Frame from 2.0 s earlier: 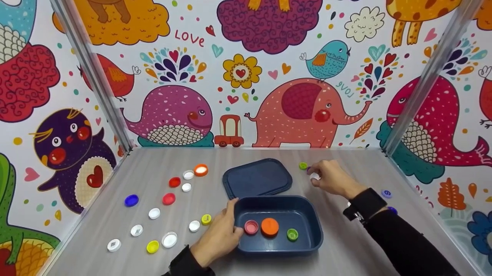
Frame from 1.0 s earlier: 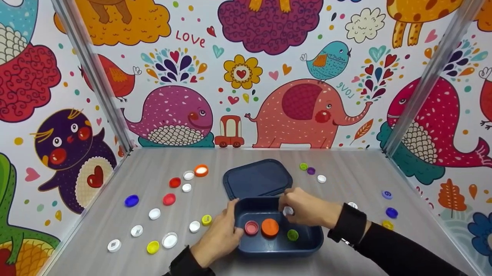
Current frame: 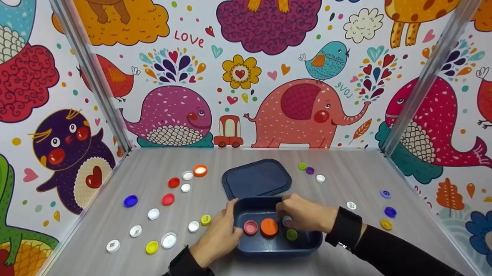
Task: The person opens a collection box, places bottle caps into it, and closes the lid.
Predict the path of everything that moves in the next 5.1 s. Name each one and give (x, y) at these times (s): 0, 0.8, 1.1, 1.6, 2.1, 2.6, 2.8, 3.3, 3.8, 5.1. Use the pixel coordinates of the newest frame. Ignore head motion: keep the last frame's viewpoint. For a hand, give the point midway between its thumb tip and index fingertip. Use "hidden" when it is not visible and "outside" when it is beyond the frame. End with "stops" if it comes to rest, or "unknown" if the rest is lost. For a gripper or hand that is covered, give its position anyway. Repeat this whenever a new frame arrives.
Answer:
green bottle cap: (302, 166) (302, 166) (302, 166) (302, 166) (302, 166) (302, 167) (303, 170) (306, 173) (304, 172) (296, 211)
right hand: (281, 223) (280, 218) (282, 204) (295, 182) (299, 169) (300, 174) (301, 176) (303, 177) (301, 178) (291, 218)

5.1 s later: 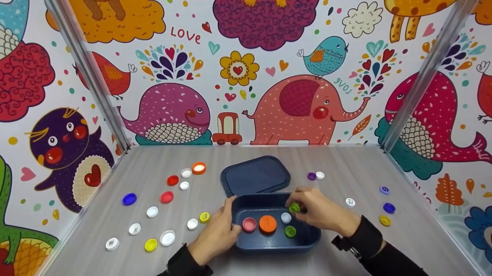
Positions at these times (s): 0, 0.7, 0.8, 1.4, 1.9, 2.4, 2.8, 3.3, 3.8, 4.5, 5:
green bottle cap: (294, 208) (296, 221) stops
white bottle cap: (320, 176) (320, 176) (320, 176) (320, 176) (320, 176) (320, 176) (320, 176) (320, 176) (318, 177) (315, 177) (302, 179)
right hand: (290, 215) (287, 227) (287, 227) (286, 222) (290, 209) (297, 190) (306, 182) (311, 180) (312, 182) (309, 181) (296, 185)

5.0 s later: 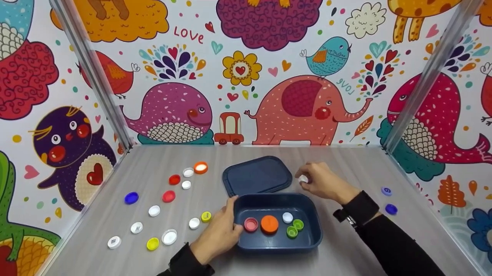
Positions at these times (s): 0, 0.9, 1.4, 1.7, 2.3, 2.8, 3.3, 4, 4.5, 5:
white bottle cap: (304, 179) (274, 205) (272, 208) (270, 211) stops
right hand: (298, 185) (271, 213) (270, 214) (270, 213) (277, 198) (287, 182) (301, 178) (304, 182) stops

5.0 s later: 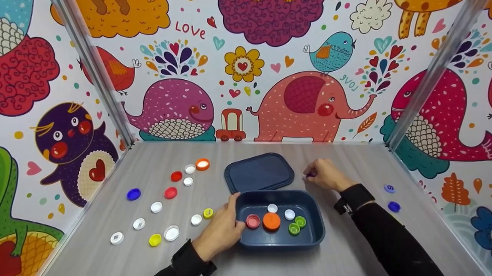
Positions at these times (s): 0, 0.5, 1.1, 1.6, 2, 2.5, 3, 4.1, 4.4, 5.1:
purple bottle cap: (311, 174) (305, 177) (292, 196) (285, 217) (284, 229) stops
right hand: (304, 180) (299, 183) (287, 203) (281, 224) (279, 226) (281, 222) (299, 209) (378, 186) (379, 189) (380, 192)

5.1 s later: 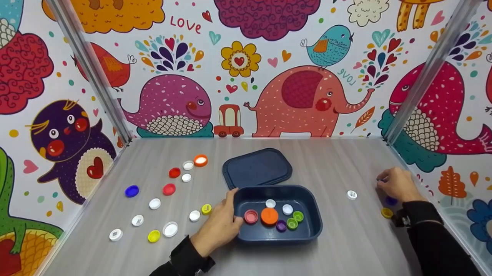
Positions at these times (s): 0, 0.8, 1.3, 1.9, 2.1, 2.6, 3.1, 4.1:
blue bottle cap with white print: (384, 180) (360, 176) (329, 184) (303, 195) (302, 196) (297, 206) stops
right hand: (377, 186) (351, 182) (322, 189) (298, 202) (298, 203) (299, 199) (319, 190) (383, 197)

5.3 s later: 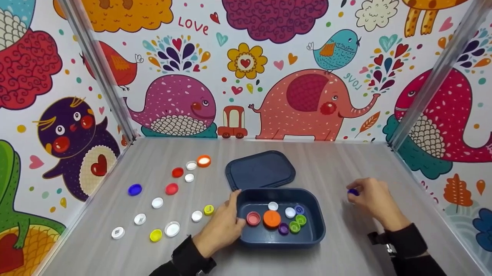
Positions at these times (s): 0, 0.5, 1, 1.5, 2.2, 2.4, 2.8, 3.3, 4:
dark blue bottle cap: (354, 192) (308, 206) (274, 228) (267, 238) stops
right hand: (347, 197) (302, 211) (268, 235) (271, 228) (285, 213) (299, 203) (324, 196) (348, 199) (348, 204)

